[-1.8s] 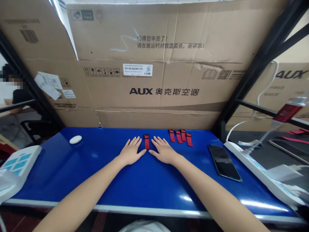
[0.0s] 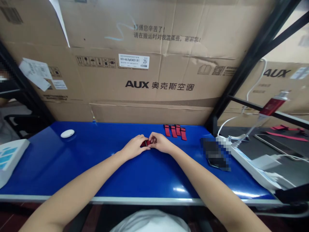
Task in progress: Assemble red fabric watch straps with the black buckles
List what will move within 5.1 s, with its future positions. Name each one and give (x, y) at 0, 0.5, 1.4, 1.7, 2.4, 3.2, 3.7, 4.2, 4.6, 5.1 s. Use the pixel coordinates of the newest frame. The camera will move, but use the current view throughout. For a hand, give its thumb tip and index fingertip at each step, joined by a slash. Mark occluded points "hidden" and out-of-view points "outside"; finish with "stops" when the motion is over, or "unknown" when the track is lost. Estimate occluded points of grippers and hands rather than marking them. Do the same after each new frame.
red fabric watch strap: (146, 143) (146, 143) (154, 131) (158, 134) (122, 141) stops
red fabric watch strap: (167, 131) (167, 131) (167, 131) (167, 131) (167, 131) (151, 141) (147, 144) (148, 145) (145, 144) (152, 135)
pair of black buckles: (146, 143) (145, 143) (140, 143) (136, 145) (125, 143) (111, 140) stops
pair of black buckles: (167, 126) (167, 126) (167, 126) (167, 126) (167, 126) (155, 139) (148, 145) (145, 145) (144, 145) (148, 142)
left hand: (150, 148)/(150, 142) (147, 147)/(149, 143) (146, 144)/(142, 150) (141, 142)/(136, 151) (122, 132)/(117, 134) (149, 144)/(146, 137) (150, 149)/(150, 144) (151, 150)/(149, 143) (149, 149)/(147, 144) (151, 146)/(151, 144)
right hand: (148, 146)/(150, 142) (146, 143)/(151, 144) (157, 126)/(159, 127) (162, 122)/(166, 125) (160, 137)/(165, 133) (155, 141)/(149, 138) (149, 149)/(152, 143) (152, 142)/(155, 143) (149, 144)/(152, 145) (155, 133)/(155, 134)

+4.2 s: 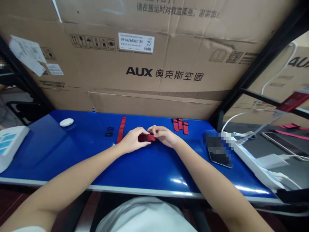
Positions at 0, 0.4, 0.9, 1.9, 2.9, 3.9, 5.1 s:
red fabric watch strap: (147, 137) (145, 137) (154, 127) (126, 135) stops
red fabric watch strap: (176, 126) (176, 126) (176, 126) (176, 126) (147, 134) (151, 136) (141, 137)
pair of black buckles: (144, 137) (144, 137) (147, 134) hidden (96, 132) stops
pair of black buckles: (175, 121) (175, 121) (175, 121) (175, 121) (153, 133) (147, 136) (136, 128)
left hand: (151, 143)/(149, 136) (149, 142)/(147, 137) (151, 139)/(151, 137) (127, 122)/(124, 127) (143, 135)/(141, 128) (151, 142)/(149, 136) (140, 127)/(137, 133)
right hand: (152, 135)/(155, 136) (148, 136)/(152, 138) (156, 125)/(156, 126) (165, 129)/(169, 126) (153, 136)/(153, 133) (152, 132)/(156, 135) (149, 127)/(150, 126)

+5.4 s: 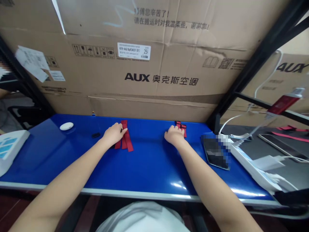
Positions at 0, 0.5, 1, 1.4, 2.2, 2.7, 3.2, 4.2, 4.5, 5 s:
red fabric watch strap: (178, 126) (158, 131) (144, 138) (145, 142) (147, 138) (153, 127) (173, 117) (122, 137) stops
red fabric watch strap: (184, 131) (184, 131) (184, 131) (184, 131) (184, 131) (184, 131) (184, 130) (183, 128) (170, 133) (158, 133)
pair of black buckles: (121, 130) (115, 131) (108, 132) (108, 132) (108, 132) (108, 132) (108, 132) hidden hidden hidden
pair of black buckles: (178, 122) (160, 130) (148, 138) (145, 142) (145, 138) (143, 137) (133, 143) hidden hidden hidden
pair of black buckles: (183, 126) (183, 126) (183, 126) (183, 126) (183, 126) (183, 126) (183, 126) (183, 126) (174, 131) (164, 131)
left hand: (126, 128)/(122, 132) (116, 127)/(114, 127) (146, 142)/(144, 138) (148, 146)/(149, 141) (148, 143)/(148, 136) (149, 139)/(149, 144) (145, 142)/(139, 149) (121, 124)/(117, 128) (115, 130)/(108, 128) (126, 131)/(126, 127)
right hand: (166, 132)/(171, 128) (148, 139)/(148, 134) (149, 141)/(144, 137) (148, 141)/(150, 140) (152, 135)/(154, 138) (157, 123)/(158, 125) (173, 111)/(176, 114) (169, 134)/(175, 131) (156, 137)/(158, 135) (167, 134)/(162, 130)

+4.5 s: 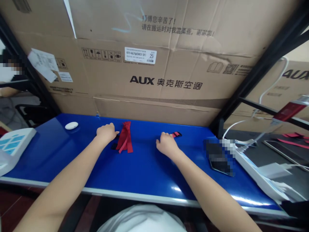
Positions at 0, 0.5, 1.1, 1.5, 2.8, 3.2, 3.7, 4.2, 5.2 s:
red fabric watch strap: (129, 140) (131, 141) (135, 143) (132, 130) (132, 130) (132, 130) (132, 130) (132, 130) hidden
red fabric watch strap: (173, 135) (161, 135) (147, 139) (148, 142) (150, 139) (155, 130) (160, 137) (152, 137) (148, 139)
pair of black buckles: (177, 134) (167, 134) (154, 139) (149, 142) (147, 140) (149, 139) (144, 137) (139, 135) (147, 138)
left hand: (118, 131)/(112, 129) (129, 132)/(129, 128) (140, 134)/(138, 128) (152, 150)/(152, 141) (151, 147)/(147, 142) (153, 143)/(152, 143) (143, 141)/(141, 142) (140, 138)/(142, 135) (147, 140)/(147, 133)
right hand: (158, 140)/(161, 137) (169, 136)/(164, 132) (154, 143)/(155, 138) (151, 144)/(154, 143) (156, 138)/(160, 138) (159, 128)/(160, 129) (172, 128)/(171, 130) (159, 134)/(161, 132) (150, 138)/(149, 135)

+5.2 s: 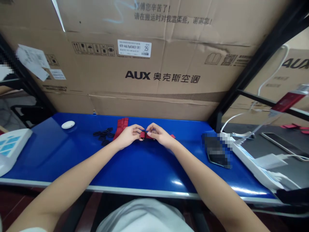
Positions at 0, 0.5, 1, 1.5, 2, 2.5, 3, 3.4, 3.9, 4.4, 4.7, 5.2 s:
red fabric watch strap: (146, 135) (154, 131) (149, 137) (148, 138) (150, 140) (150, 137) (146, 134) (145, 137) (146, 131) (149, 135) (145, 130) (144, 135)
pair of black buckles: (145, 134) (131, 133) (137, 133) (144, 132) (143, 133) (142, 135) (146, 135) (143, 136) (146, 135) (149, 135) (137, 132) (144, 134)
left hand: (145, 136)/(144, 130) (135, 133)/(132, 132) (140, 132)/(138, 132) (143, 131)/(143, 130) (145, 135)/(143, 130) (143, 132)/(143, 129) (145, 137)/(145, 131) (142, 137)/(144, 133) (146, 134)/(146, 131) (143, 139)/(143, 136) (137, 132)/(136, 131) (144, 132)/(141, 130)
right hand: (147, 134)/(147, 132) (151, 127)/(152, 129) (146, 136)/(148, 139) (146, 136)/(148, 139) (146, 138)/(147, 140) (147, 134)/(147, 137) (147, 133)/(146, 130) (148, 136)/(149, 138) (146, 134)/(148, 132) (154, 135)/(153, 133) (153, 131)/(154, 129) (145, 134)/(146, 137)

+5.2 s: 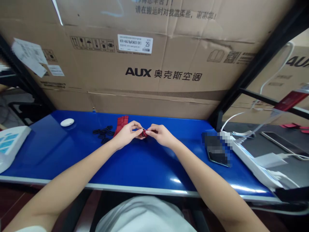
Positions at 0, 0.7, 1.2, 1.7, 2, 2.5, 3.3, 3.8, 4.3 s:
red fabric watch strap: (144, 133) (147, 140) (145, 133) (143, 129) (143, 130) (146, 130) (150, 137) (148, 130) (148, 130)
pair of black buckles: (144, 132) (145, 133) (146, 133) (145, 129) (145, 130) (147, 130) (156, 134) (148, 125) (148, 125)
left hand: (144, 130)/(141, 128) (149, 138)/(148, 137) (146, 138)/(148, 130) (146, 134)/(144, 127) (146, 134)/(142, 127) (145, 133)/(143, 127) (146, 143)/(148, 140) (150, 137)/(152, 135) (145, 138)/(142, 128)
right hand: (146, 132)/(146, 135) (145, 141)/(149, 144) (147, 134)/(148, 136) (145, 136)/(146, 125) (143, 135)/(144, 127) (146, 135)/(146, 129) (153, 141)/(150, 134) (155, 135)/(157, 128) (152, 138)/(155, 127)

